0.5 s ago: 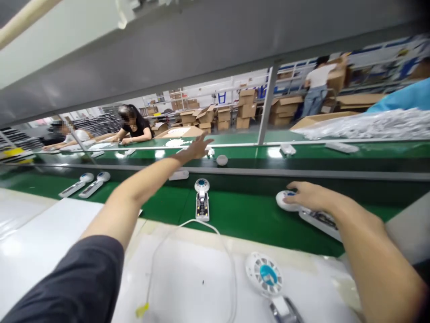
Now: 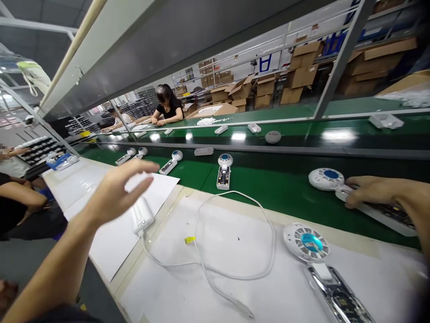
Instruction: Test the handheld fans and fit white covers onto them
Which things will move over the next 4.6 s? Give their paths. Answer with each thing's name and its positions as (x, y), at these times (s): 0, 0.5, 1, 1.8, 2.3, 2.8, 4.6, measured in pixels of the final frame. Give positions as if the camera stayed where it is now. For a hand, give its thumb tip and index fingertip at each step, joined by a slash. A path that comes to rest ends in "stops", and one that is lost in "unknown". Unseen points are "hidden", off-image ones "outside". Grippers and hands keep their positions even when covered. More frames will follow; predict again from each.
white handheld fan with blue center: hidden (323, 180) (370, 101) (415, 61) (309, 115) (281, 132) outside
white charging cable: (242, 195) (242, 194) (256, 203) (254, 199) (260, 196) (256, 193) (265, 195)
left hand: (153, 180)/(160, 171) (210, 280)/(209, 280) (244, 150)/(261, 122) (252, 156)/(263, 152) (273, 125)/(277, 118) (279, 132)/(273, 119) (249, 124)/(245, 120)

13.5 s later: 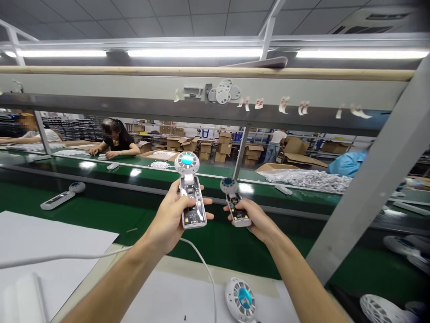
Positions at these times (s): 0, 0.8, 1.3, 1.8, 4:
white handheld fan with blue center: (191, 189) (192, 186) (192, 188) (195, 189) (170, 200)
white handheld fan with blue center: (234, 202) (241, 192) (246, 193) (247, 195) (246, 214)
left hand: (197, 198)/(195, 181) (204, 203)/(196, 175) (205, 207)/(198, 178) (207, 212)/(198, 178) (189, 190)/(178, 189)
right hand: (234, 206)/(228, 203) (236, 212)/(239, 176) (238, 213)/(240, 175) (241, 215)/(241, 174) (245, 200)/(241, 200)

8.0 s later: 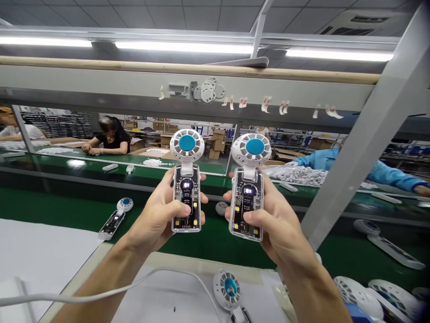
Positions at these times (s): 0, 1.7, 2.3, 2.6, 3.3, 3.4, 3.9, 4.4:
white handheld fan with blue center: hidden (173, 196) (65, 194) (140, 191) (126, 219) (25, 204) stops
white handheld fan with blue center: (249, 187) (244, 221) (281, 213) (293, 210) (218, 232) (197, 227) stops
white handheld fan with blue center: hidden (164, 211) (164, 211) (164, 211) (164, 211) (164, 211) (153, 205) (157, 170)
white handheld fan with blue center: hidden (221, 240) (221, 240) (221, 240) (221, 240) (221, 240) (191, 225) (226, 176)
left hand: (197, 208)/(195, 175) (193, 192)/(188, 183) (97, 169)/(83, 176) (164, 180)/(158, 176) (157, 203)/(151, 196) (165, 206)/(160, 199) (160, 197)/(158, 197) (161, 173)/(154, 159)
right hand: (240, 210)/(242, 167) (240, 200)/(228, 184) (293, 217)/(281, 219) (254, 193)/(258, 192) (218, 221)/(222, 213) (209, 229)/(213, 218) (197, 227)/(203, 229) (241, 189)/(229, 181)

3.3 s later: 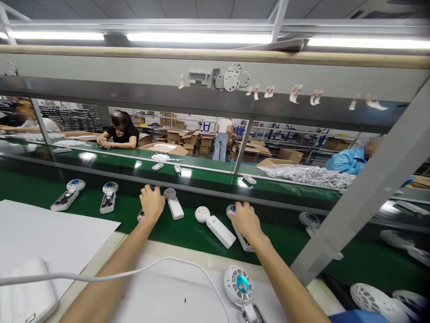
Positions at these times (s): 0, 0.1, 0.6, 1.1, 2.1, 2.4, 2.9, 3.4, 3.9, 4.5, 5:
white handheld fan with blue center: (146, 208) (55, 187) stops
white handheld fan with blue center: (240, 226) (219, 220) stops
white handheld fan with blue center: (174, 204) (174, 204) (163, 197) (171, 162) (191, 163) (191, 163) (196, 166) (203, 170) (204, 172) (199, 178) (121, 166)
white handheld fan with blue center: (215, 227) (215, 227) (209, 218) (251, 170) (263, 174) (261, 176) (246, 180) (247, 180) (249, 182) (258, 177) (290, 193)
left hand: (167, 196)/(161, 189) (174, 199)/(169, 193) (170, 190)/(167, 191) (175, 165)/(167, 151) (201, 178)/(191, 153) (199, 178)/(195, 157) (207, 182)/(198, 156) (213, 188)/(203, 160) (214, 191)/(205, 161) (213, 180)/(205, 172) (150, 155)/(144, 164)
right hand: (228, 216)/(232, 209) (219, 224)/(223, 213) (207, 221)/(212, 224) (258, 185)/(244, 176) (255, 187)/(256, 170) (253, 189)/(254, 173) (240, 195)/(244, 169) (240, 196)/(244, 167) (241, 199)/(246, 167) (248, 194)/(259, 164) unknown

